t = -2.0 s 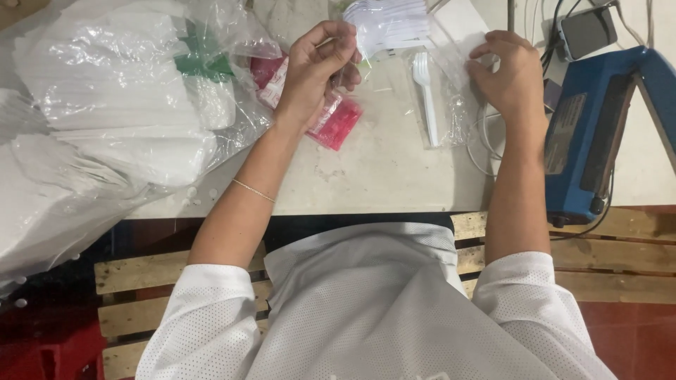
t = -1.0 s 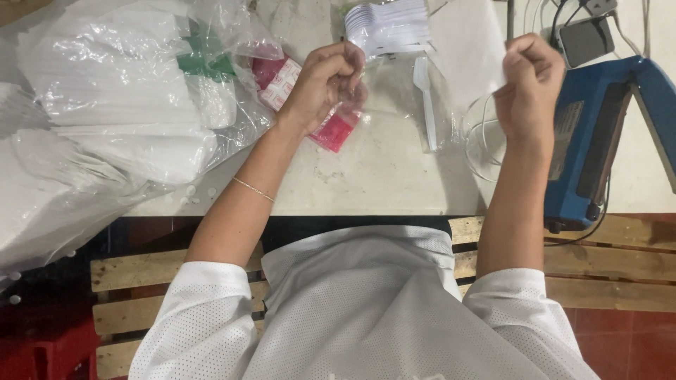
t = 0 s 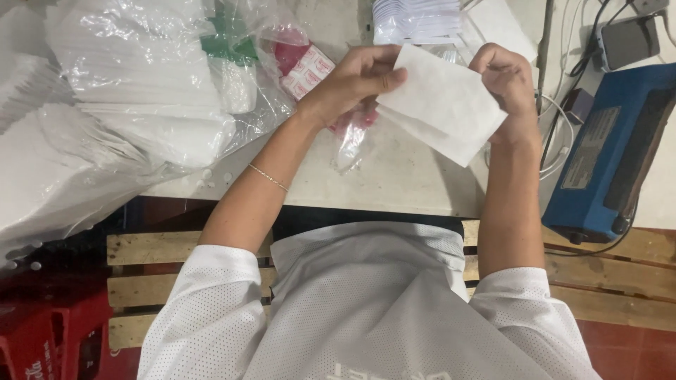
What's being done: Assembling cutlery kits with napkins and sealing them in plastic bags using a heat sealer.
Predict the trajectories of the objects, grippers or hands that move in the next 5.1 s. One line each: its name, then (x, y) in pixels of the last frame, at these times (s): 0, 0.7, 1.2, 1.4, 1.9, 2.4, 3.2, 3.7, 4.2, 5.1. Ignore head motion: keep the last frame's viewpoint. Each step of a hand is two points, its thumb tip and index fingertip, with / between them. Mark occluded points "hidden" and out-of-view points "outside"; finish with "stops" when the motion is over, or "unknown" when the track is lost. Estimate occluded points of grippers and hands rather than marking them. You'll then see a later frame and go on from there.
white paper napkin: (441, 103) (431, 62) (432, 44) (434, 44) (431, 28) (498, 15) (487, 32) (486, 33) (466, 37) (446, 42)
small clear plastic bag: (356, 135) (372, 124) (381, 110) (383, 106) (388, 97) (386, 103) (393, 86) (392, 93) (396, 97) (397, 110)
left hand: (409, 74)/(416, 65) (403, 65)/(405, 39) (399, 49)/(405, 51) (399, 46)/(383, 73) (395, 37)/(405, 37) (407, 80)/(405, 51) (404, 56)/(401, 37) (406, 64)/(406, 34) (408, 71)/(409, 41) (416, 62)/(409, 66)
right hand: (482, 73)/(478, 82) (454, 51)/(474, 33) (461, 29)/outside (464, 30)/outside (441, 50)/(406, 47) (485, 6)/outside (469, 33)/(502, 19) (467, 34)/(497, 15) (447, 36)/(459, 24) (424, 39)/(428, 42)

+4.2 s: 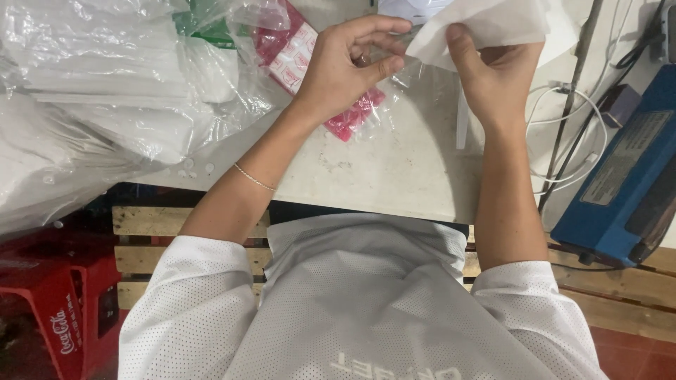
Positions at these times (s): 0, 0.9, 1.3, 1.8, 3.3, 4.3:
white paper napkin: (481, 23) (454, 30) (441, 28) (399, 20) (396, 18) (359, 20)
small clear plastic bag: (391, 93) (389, 110) (388, 109) (386, 88) (400, 88) (398, 91)
left hand: (407, 63)/(410, 26) (413, 55)/(408, 57) (410, 55)/(410, 53) (385, 22)/(387, 28) (393, 33)/(393, 18) (387, 28)/(377, 22)
right hand: (456, 22)/(472, 7) (428, 25)/(432, 28) (420, 36)/(421, 42) (400, 49)/outside (421, 19)/(449, 2) (409, 27)/outside

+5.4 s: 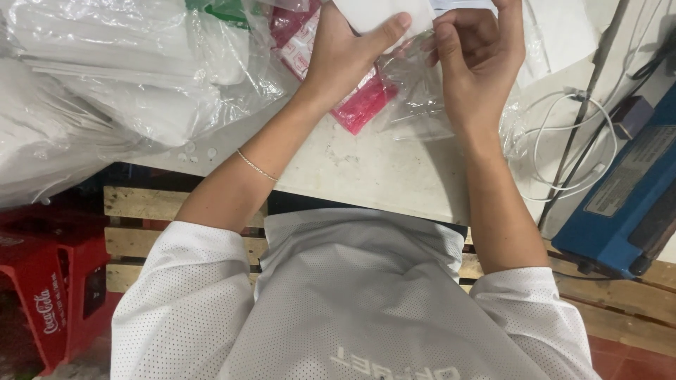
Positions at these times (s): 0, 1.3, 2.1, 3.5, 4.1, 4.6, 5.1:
white paper napkin: (382, 14) (380, 16) (386, 20) outside outside (403, 2) (422, 8)
small clear plastic bag: (414, 90) (414, 88) (413, 88) (385, 91) (410, 93) (419, 94) (418, 94)
left hand: (409, 17)/(400, 13) (414, 25)/outside (408, 21)/outside (379, 14)/outside (393, 28)/(388, 3) (407, 19)/(401, 30) (419, 16)/(417, 13)
right hand: (442, 17)/outside (446, 15)/outside (447, 14)/outside (414, 32)/outside (417, 28)/outside (432, 24)/outside (434, 23)/outside

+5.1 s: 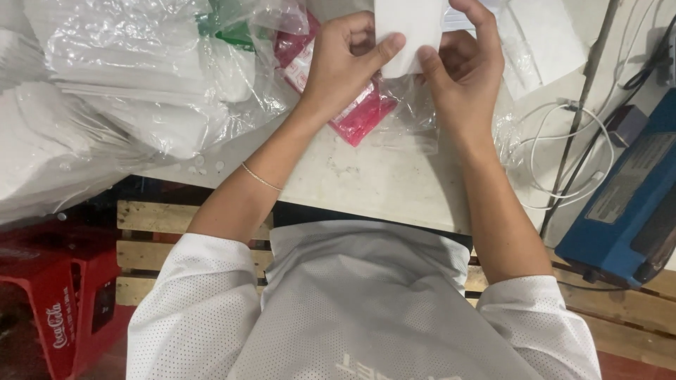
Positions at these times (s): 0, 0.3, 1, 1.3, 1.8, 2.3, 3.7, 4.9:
white paper napkin: (409, 30) (414, 30) (428, 40) (442, 55) (438, 52) (440, 53) (450, 55) outside
small clear plastic bag: (409, 108) (413, 104) (411, 109) (405, 124) (408, 112) (410, 114) (414, 109) (586, 16)
left hand: (406, 36)/(405, 34) (401, 35)/(385, 53) (415, 70)/(412, 43) (421, 86)/(421, 63) (420, 67)/(419, 42) (422, 66)/(427, 43) (430, 81)/(425, 41) outside
right hand: (421, 42)/(452, 5) (431, 42)/(465, 5) (431, 46)/(475, 13) (450, 30)/outside (434, 38)/outside (440, 37)/outside (459, 31)/outside outside

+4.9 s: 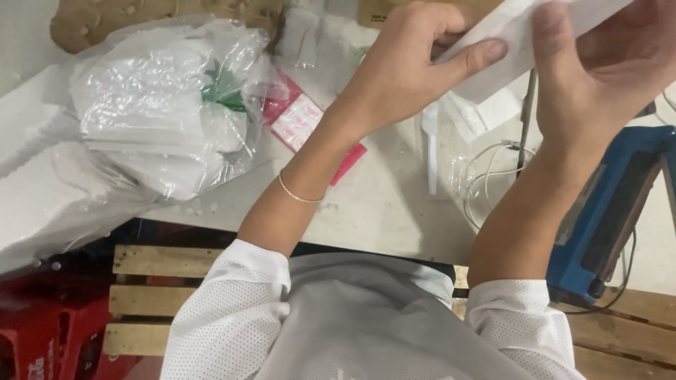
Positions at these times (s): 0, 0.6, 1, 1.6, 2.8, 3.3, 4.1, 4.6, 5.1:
white paper napkin: (523, 37) (499, 170) (489, 227) (520, 184) (521, 169) (502, 116) (512, 141) (426, 75) (414, 76)
small clear plastic bag: (475, 84) (483, 180) (483, 229) (534, 187) (551, 167) (577, 127) (569, 153) (471, 69) (451, 69)
left hand: (504, 47)/(440, 65) (501, 171)/(463, 177) (496, 232)/(447, 223) (517, 185)/(500, 189) (532, 168)/(524, 170) (553, 150)/(570, 56) (510, 137)/(526, 132) (452, 42)/(419, 59) (396, 36)/(370, 50)
right hand: (544, 6)/outside (528, 196)/(543, 125) (548, 233)/(517, 213) (553, 198)/(537, 184) (524, 182)/(522, 93) (546, 136)/(579, 41) (539, 136)/(579, 30) (456, 155)/(452, 140) (447, 102)/(435, 98)

